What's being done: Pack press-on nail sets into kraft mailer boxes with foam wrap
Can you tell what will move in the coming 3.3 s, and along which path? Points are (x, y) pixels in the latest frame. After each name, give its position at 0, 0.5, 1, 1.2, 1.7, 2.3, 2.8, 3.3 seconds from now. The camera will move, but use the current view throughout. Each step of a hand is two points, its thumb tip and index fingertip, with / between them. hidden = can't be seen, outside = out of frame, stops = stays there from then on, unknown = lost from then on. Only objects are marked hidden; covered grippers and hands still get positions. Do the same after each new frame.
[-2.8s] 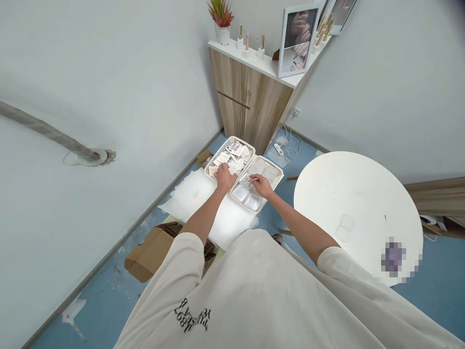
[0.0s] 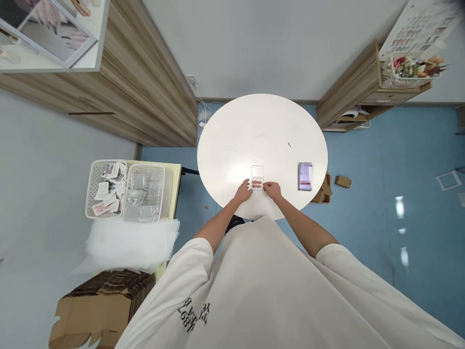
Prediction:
left hand: (252, 191)/(250, 180) (251, 177)/(248, 169) (252, 176)/(250, 166) (252, 175)/(252, 165) (251, 184)/(251, 175) (250, 195)/(256, 185) (249, 200)/(256, 188) (238, 198)/(244, 186)
right hand: (266, 188)/(263, 186) (267, 176)/(265, 171) (265, 169)/(264, 167) (266, 166)/(264, 164) (266, 173)/(264, 172) (263, 190)/(261, 182) (265, 196)/(260, 183) (252, 195)/(248, 183)

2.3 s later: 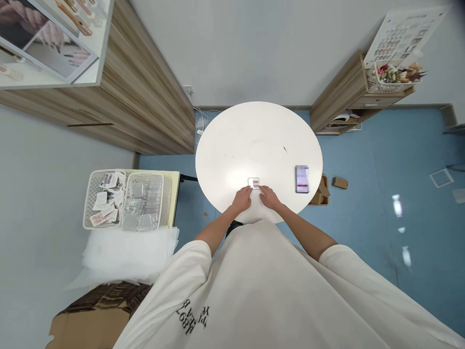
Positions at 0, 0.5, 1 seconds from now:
left hand: (249, 199)/(254, 190) (248, 204)/(255, 193) (237, 203)/(242, 191)
right hand: (261, 194)/(259, 186) (263, 200)/(258, 188) (250, 200)/(246, 187)

